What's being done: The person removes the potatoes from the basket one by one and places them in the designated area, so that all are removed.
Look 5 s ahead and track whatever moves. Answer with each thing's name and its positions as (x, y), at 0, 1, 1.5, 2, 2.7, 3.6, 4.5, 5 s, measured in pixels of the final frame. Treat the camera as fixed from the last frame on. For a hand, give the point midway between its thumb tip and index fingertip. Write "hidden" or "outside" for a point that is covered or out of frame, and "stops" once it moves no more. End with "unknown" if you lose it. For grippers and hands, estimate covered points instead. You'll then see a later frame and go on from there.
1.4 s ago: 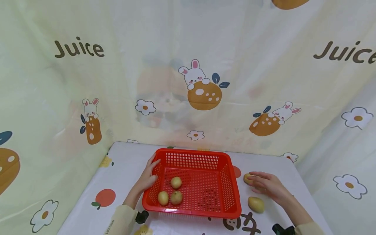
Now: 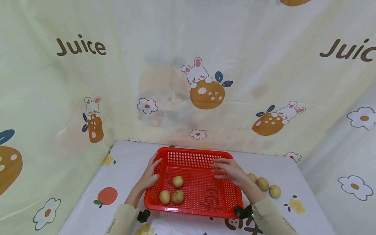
pale yellow potato: (177, 181) (177, 181) (177, 181) (177, 181) (175, 182) (188, 174) (218, 174) (246, 182)
right hand: (219, 161) (193, 160) (187, 165) (184, 170) (182, 172) (195, 164) (225, 164) (253, 172)

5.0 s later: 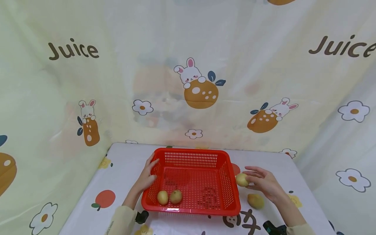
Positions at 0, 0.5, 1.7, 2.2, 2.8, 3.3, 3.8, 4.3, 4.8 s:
pale yellow potato: (242, 180) (265, 195) (272, 209) stops
right hand: (249, 169) (270, 186) (280, 195) (266, 178) (236, 161) (211, 155) (190, 157) (178, 162) (173, 169)

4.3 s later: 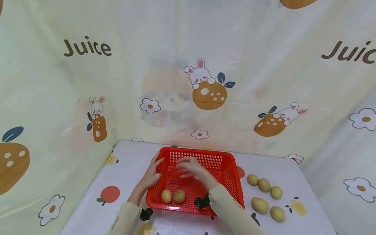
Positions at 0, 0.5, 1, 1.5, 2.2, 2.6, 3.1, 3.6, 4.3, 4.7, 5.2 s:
small oval yellow potato: (166, 196) (166, 196) (166, 196) (166, 196) (165, 198) (165, 197) (163, 199) (163, 199) (165, 195) (172, 187) (180, 177)
right hand: (184, 162) (178, 169) (173, 176) (170, 183) (170, 188) (170, 188) (170, 189) (169, 192) (171, 186) (178, 179) (188, 170)

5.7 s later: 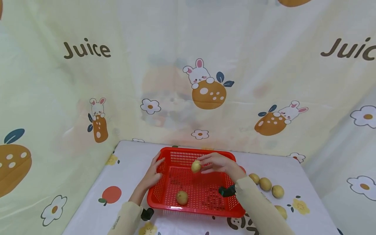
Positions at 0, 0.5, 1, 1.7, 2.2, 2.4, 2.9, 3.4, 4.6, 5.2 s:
small oval yellow potato: (196, 166) (214, 157) (239, 156) (274, 165) (281, 172) (282, 175) (283, 180) hidden hidden (277, 172)
right hand: (203, 160) (222, 152) (248, 151) (283, 163) (289, 170) (290, 172) (291, 176) unknown

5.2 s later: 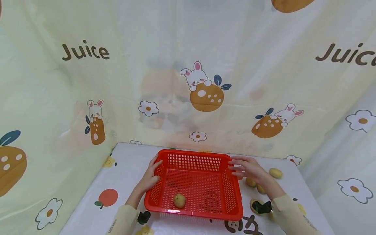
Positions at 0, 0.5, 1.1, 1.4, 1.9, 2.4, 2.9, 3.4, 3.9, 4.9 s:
brownish potato with dark spot: (179, 200) (179, 200) (179, 200) (179, 200) (179, 200) (179, 200) (179, 200) (180, 199) (180, 196) (182, 193)
right hand: (237, 157) (217, 159) (200, 166) (192, 169) (179, 175) (170, 185) (167, 189) (178, 180) (183, 185) (186, 185)

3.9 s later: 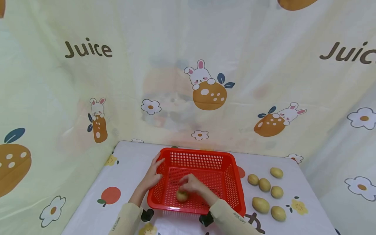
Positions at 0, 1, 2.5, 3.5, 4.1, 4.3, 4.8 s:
brownish potato with dark spot: (183, 195) (185, 191) (227, 172) (275, 197) (283, 209) (290, 213) (293, 221)
right hand: (185, 183) (189, 183) (232, 164) (277, 189) (287, 200) (293, 203) (298, 211)

